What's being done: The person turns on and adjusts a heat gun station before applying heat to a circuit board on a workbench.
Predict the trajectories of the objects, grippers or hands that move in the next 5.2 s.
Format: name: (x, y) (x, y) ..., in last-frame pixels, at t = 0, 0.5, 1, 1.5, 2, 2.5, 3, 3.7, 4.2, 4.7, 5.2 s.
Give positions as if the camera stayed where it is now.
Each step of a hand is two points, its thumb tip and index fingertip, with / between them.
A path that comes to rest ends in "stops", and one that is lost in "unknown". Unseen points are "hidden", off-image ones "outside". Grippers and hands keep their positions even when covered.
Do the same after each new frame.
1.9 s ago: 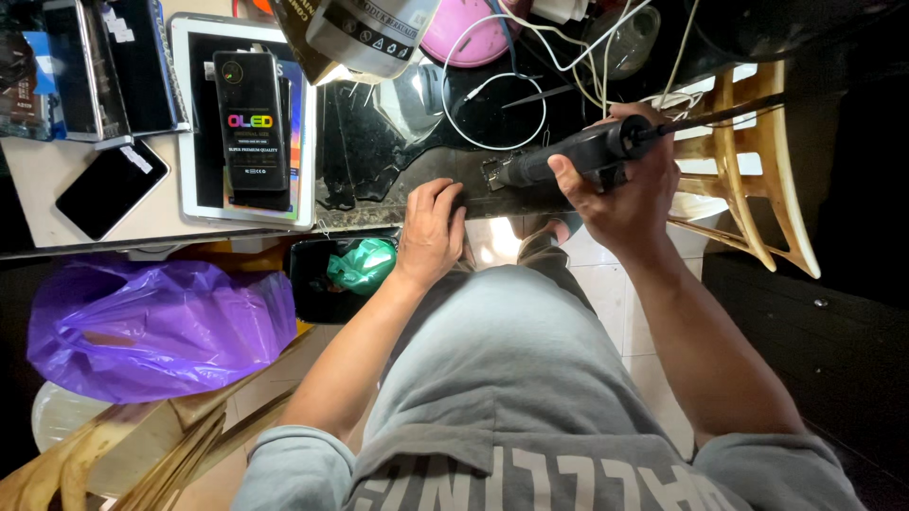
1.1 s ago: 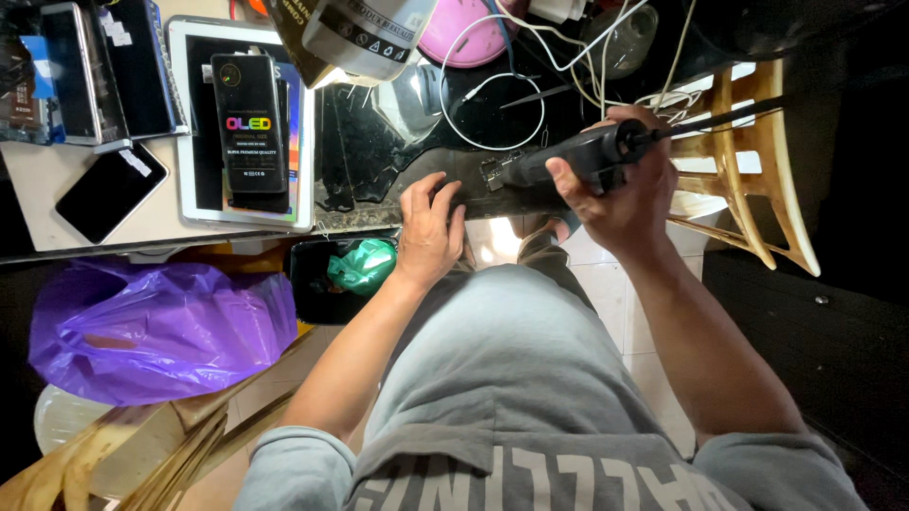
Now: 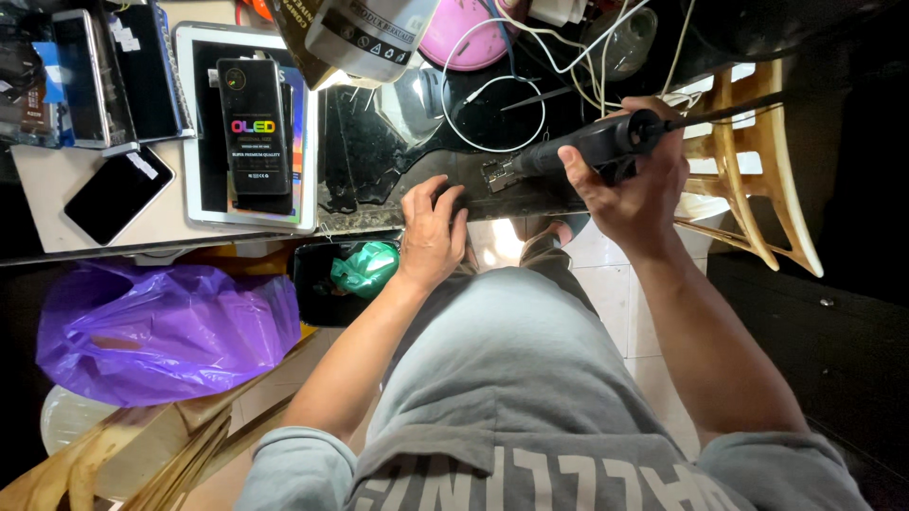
black heat gun handpiece: (592, 146) (592, 148) (583, 156) (584, 155) (605, 150) (604, 143) (612, 149) (617, 160) (641, 173) (589, 148) (570, 147)
right hand: (564, 152)/(624, 112) (567, 153)/(628, 110) (555, 164)/(609, 123) (555, 166)/(605, 127) (577, 154)/(638, 112) (578, 146)/(642, 104) (586, 151)/(640, 113) (598, 166)/(659, 124) (626, 169)/(693, 133) (567, 151)/(621, 104) (547, 154)/(602, 108)

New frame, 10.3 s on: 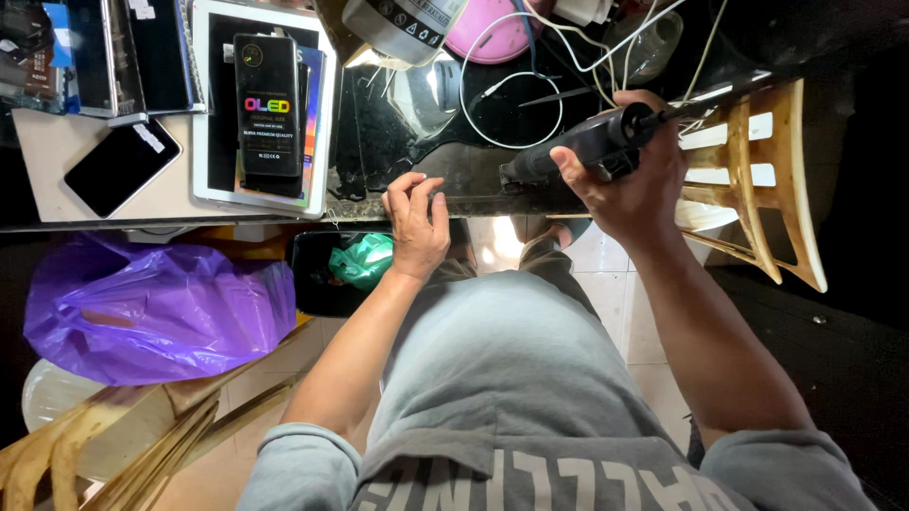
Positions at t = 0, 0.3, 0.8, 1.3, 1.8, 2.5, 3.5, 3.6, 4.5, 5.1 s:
right hand: (560, 152)/(620, 104) (564, 153)/(627, 104) (570, 149)/(633, 103) (561, 150)/(624, 102) (564, 152)/(627, 104) (567, 150)/(635, 97) (565, 154)/(628, 103) (567, 153)/(634, 98) (575, 147)/(640, 96) (567, 149)/(629, 101)

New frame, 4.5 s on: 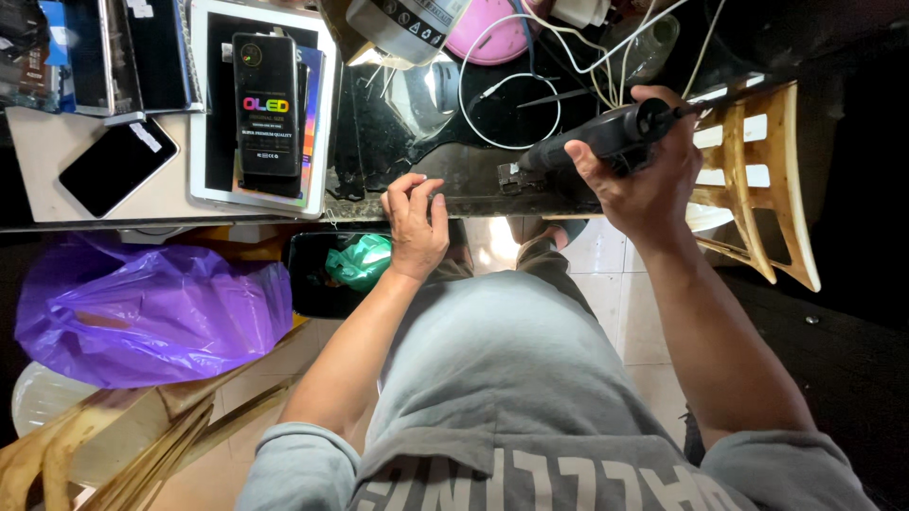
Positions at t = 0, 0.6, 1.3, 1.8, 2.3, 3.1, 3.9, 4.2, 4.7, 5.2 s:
black heat gun handpiece: (599, 141) (591, 145) (581, 146) (587, 150) (593, 150) (584, 149) (586, 150) (590, 151) (603, 144) (600, 147)
right hand: (575, 147)/(640, 97) (568, 149)/(629, 102) (558, 150)/(620, 103) (561, 157)/(627, 105) (569, 154)/(634, 108) (562, 153)/(625, 106) (562, 155)/(629, 105) (566, 155)/(631, 110) stops

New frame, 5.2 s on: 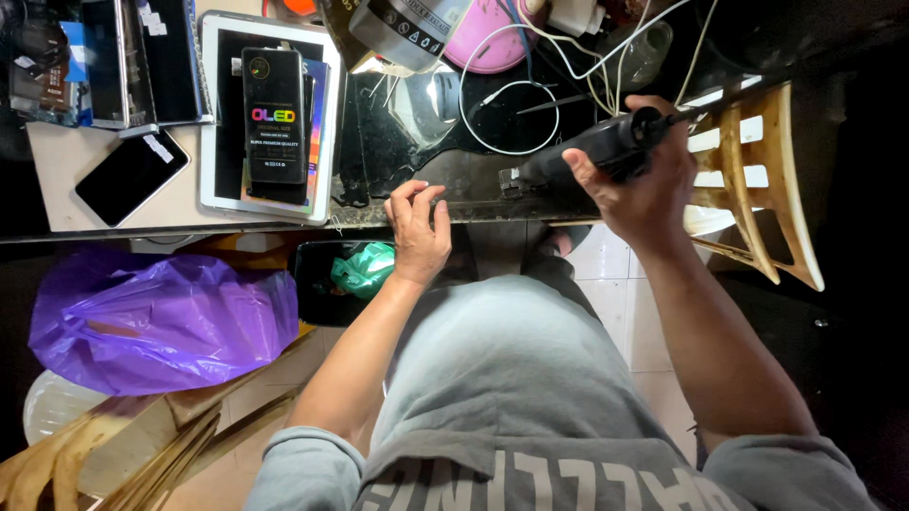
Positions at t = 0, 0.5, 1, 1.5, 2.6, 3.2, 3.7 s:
black heat gun handpiece: (596, 148) (608, 144) (608, 145) (618, 142) stops
right hand: (571, 156)/(630, 109) (581, 146)/(648, 103) (581, 149)/(649, 104) (593, 146)/(661, 103) (597, 144)/(667, 100) (586, 148)/(653, 98) (593, 146)/(661, 103)

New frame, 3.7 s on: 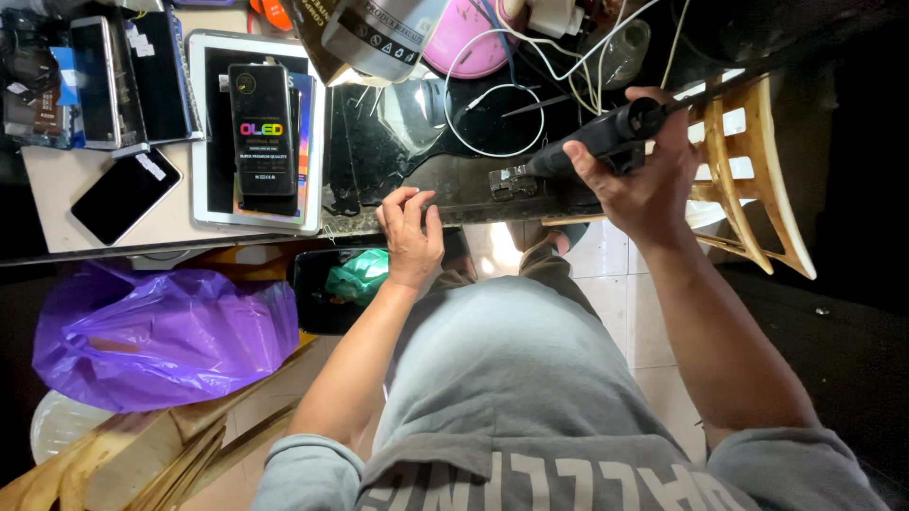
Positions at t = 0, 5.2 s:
small phone circuit board: (513, 182) (809, 351)
left hand: (430, 210)/(432, 196) (747, 347)/(726, 315)

